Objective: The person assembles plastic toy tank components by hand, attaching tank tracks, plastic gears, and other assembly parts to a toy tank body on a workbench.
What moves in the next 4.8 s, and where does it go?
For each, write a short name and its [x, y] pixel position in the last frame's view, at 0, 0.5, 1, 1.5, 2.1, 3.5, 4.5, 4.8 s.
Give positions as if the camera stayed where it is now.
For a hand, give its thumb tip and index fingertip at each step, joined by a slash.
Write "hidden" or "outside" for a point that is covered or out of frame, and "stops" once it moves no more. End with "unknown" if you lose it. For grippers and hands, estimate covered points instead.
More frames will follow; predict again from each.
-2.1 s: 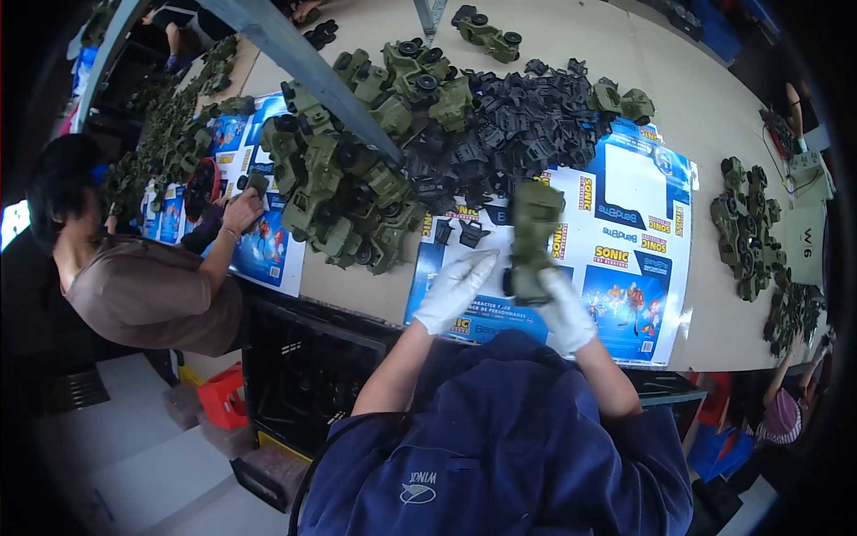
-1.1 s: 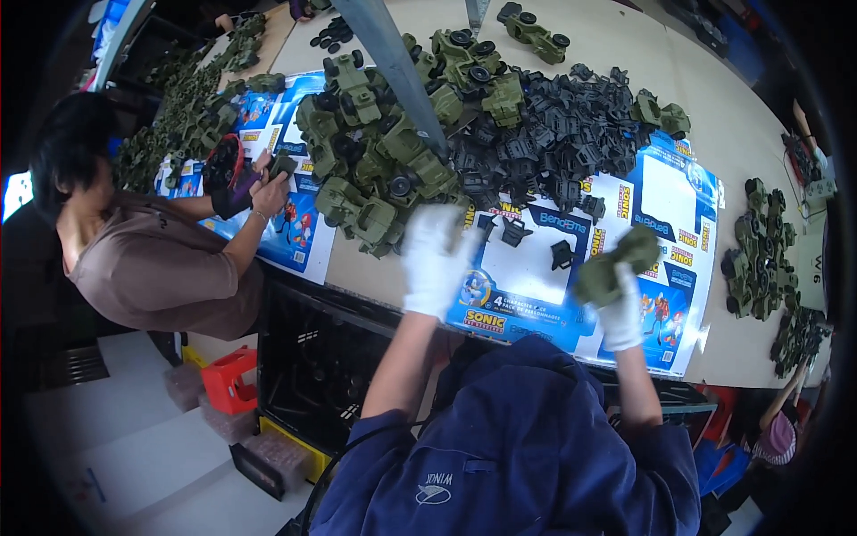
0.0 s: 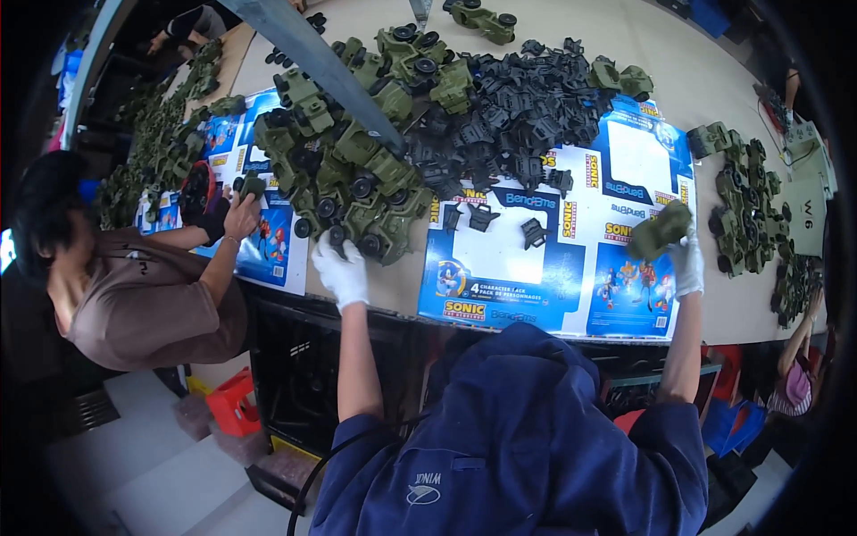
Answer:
green toy jeep: [660, 230] [730, 243] stops
green toy jeep: [395, 225] [410, 225] [441, 255] [526, 244] [514, 295] [539, 329] [545, 339] [561, 312]
green toy jeep: [352, 228] [376, 265] [381, 270] [388, 268] stops
black plastic grille part: [534, 233] [534, 233] [534, 233] [534, 233] [534, 233] [563, 251] [569, 259] [564, 236]
left hand: [357, 240]/[331, 232] [378, 276]/[367, 281] [387, 271]/[372, 265] [447, 254]/[422, 231] [499, 322]/[489, 261] [547, 308]/[541, 261] [556, 320]/[541, 258] [576, 303]/[533, 241]
right hand: [687, 225]/[684, 222] [408, 257]/[423, 246] [461, 305]/[475, 271] [535, 263]/[516, 262] [550, 271]/[544, 233] [583, 262]/[557, 236] [594, 277]/[563, 247] [571, 273]/[564, 226]

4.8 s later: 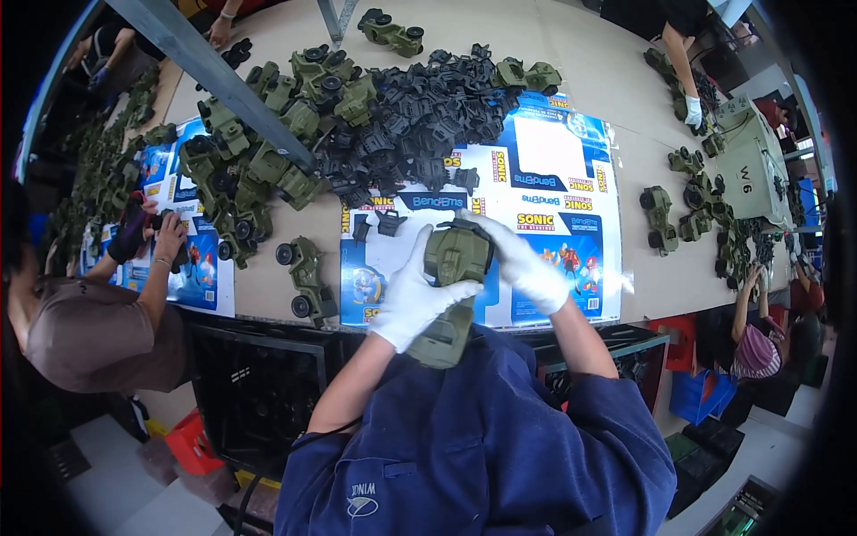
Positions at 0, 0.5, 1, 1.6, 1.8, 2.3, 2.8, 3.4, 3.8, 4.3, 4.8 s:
green toy jeep: [451, 291] [451, 305] [572, 225] [632, 199] stops
green toy jeep: [307, 279] [307, 279] [302, 259] [330, 286] [327, 282] [358, 302] [400, 300] [433, 293] [440, 301] [579, 193] [591, 181]
green toy jeep: [284, 174] [284, 174] [284, 174] [284, 174] [284, 174] [284, 174] [284, 174] [284, 174] [284, 174] [279, 175] [356, 276]
black plastic grille part: [465, 226] [452, 245] hidden hidden hidden hidden hidden hidden hidden hidden hidden
black plastic grille part: [390, 224] [390, 224] [390, 224] [390, 224] [429, 228] [421, 221] [415, 230] [430, 227] [440, 238] hidden hidden
left hand: [484, 290]/[440, 237] [469, 283]/[444, 238] [328, 251]/[300, 246] [342, 279]/[291, 266] [344, 281]/[297, 257] [370, 299]/[338, 258] [419, 296]/[402, 247] [438, 272]/[404, 231] [441, 250]/[439, 238] [310, 194]/[285, 180] [314, 300]/[334, 281]
right hand: [475, 261]/[466, 217] [460, 273]/[458, 236] [611, 218]/[615, 225] [396, 233]/[394, 217] [428, 232]/[437, 215] [428, 243]/[417, 222] [445, 232]/[415, 222] [436, 294]/[431, 218] [445, 274]/[451, 231] [552, 210]/[570, 186] [390, 272]/[387, 224]

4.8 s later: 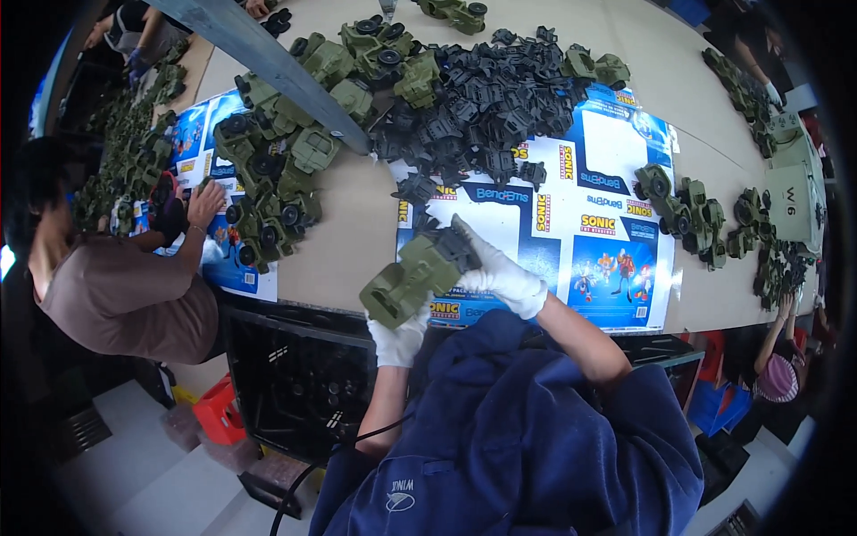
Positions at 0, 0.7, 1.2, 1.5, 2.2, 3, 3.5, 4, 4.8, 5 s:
green toy jeep: [415, 275] [545, 244] [644, 192] [646, 213] stops
green toy jeep: [308, 158] [302, 159] [326, 135] [290, 145] [561, 233] [600, 192] stops
green toy jeep: hidden hidden hidden hidden hidden [411, 263] [435, 286] [445, 261] [435, 303] [432, 310]
black plastic grille part: [419, 220] [419, 220] [419, 220] [419, 220] [419, 220] hidden hidden [509, 240] [514, 272] [514, 272]
left hand: [366, 294]/[388, 274] [318, 169]/[264, 163] [337, 162]/[295, 141] [307, 153]/[276, 153] [388, 200]/[335, 164] [408, 307]/[393, 264] [430, 310]/[399, 278] [461, 284]/[420, 234] [447, 306]/[417, 250] [443, 308]/[413, 256]
right hand: [456, 277]/[450, 221] [596, 227]/[623, 218] [612, 221]/[638, 193] [549, 213]/[561, 185] [582, 223]/[587, 216] [483, 224]/[474, 205] [428, 214]/[428, 212] [527, 250]/[520, 230] [543, 233]/[537, 221] [532, 259]/[529, 235]

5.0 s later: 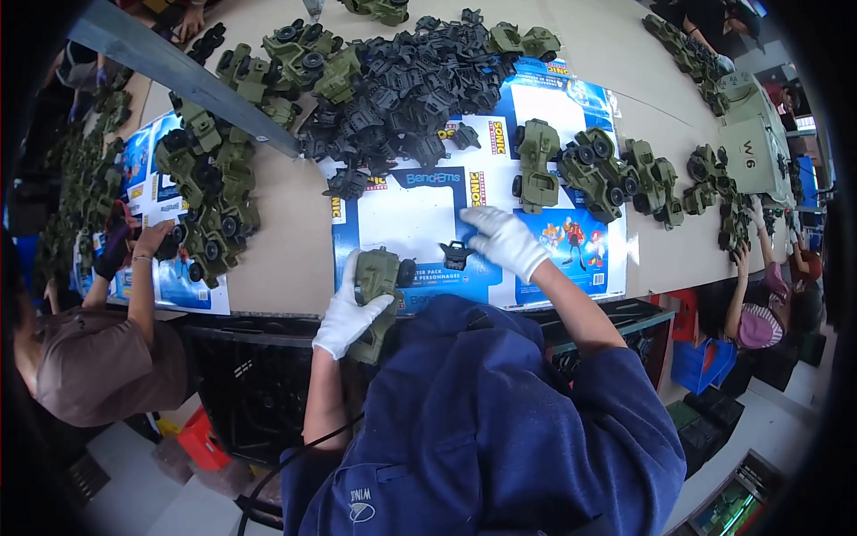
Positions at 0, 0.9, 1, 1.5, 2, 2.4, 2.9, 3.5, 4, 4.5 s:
green toy jeep: [376, 300] [402, 297] [407, 297] [424, 294] [427, 294] [443, 270] [471, 304] [515, 227] [547, 196] [547, 196]
green toy jeep: [337, 75] [337, 75] [337, 75] [337, 75] [337, 75] [337, 75] [337, 75] [337, 75] [343, 73] [405, 254]
black plastic grille part: [455, 255] [449, 241] [461, 230] [454, 223] [456, 221] [448, 201] [462, 231] hidden hidden hidden
left hand: [386, 297]/[351, 248] [423, 301]/[401, 229] [425, 299]/[404, 225] [437, 295]/[414, 228] [441, 292]/[417, 226] [460, 264]/[415, 207] [479, 288]/[450, 220] [387, 142]/[356, 128] [356, 95]/[310, 86] [360, 283]/[360, 233]
right hand: [473, 238]/[467, 214] [466, 261]/[444, 215] [474, 230]/[455, 206] [480, 214]/[452, 219] [479, 211]/[449, 212] [453, 249]/[454, 187] [469, 279]/[467, 210] [531, 186]/[536, 172] [463, 190]/[474, 164] [469, 181]/[467, 176]

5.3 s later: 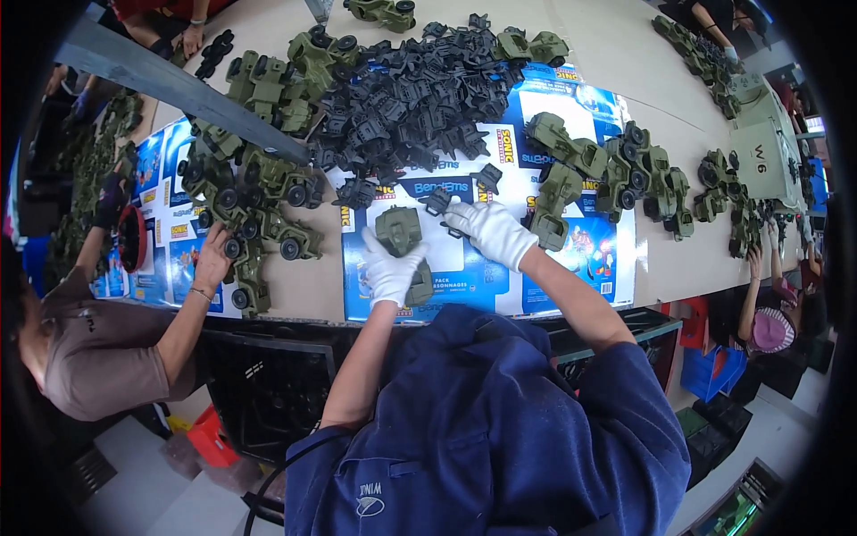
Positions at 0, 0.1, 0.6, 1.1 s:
green toy jeep: [404, 248] [407, 253] [437, 299] [448, 304]
left hand: [421, 249]/[368, 228] [428, 256]/[386, 228] [452, 303]/[440, 250] [462, 303]/[450, 255]
right hand: [471, 233]/[458, 215] [480, 234]/[464, 216] [480, 227]/[451, 209] [493, 244]/[467, 218]

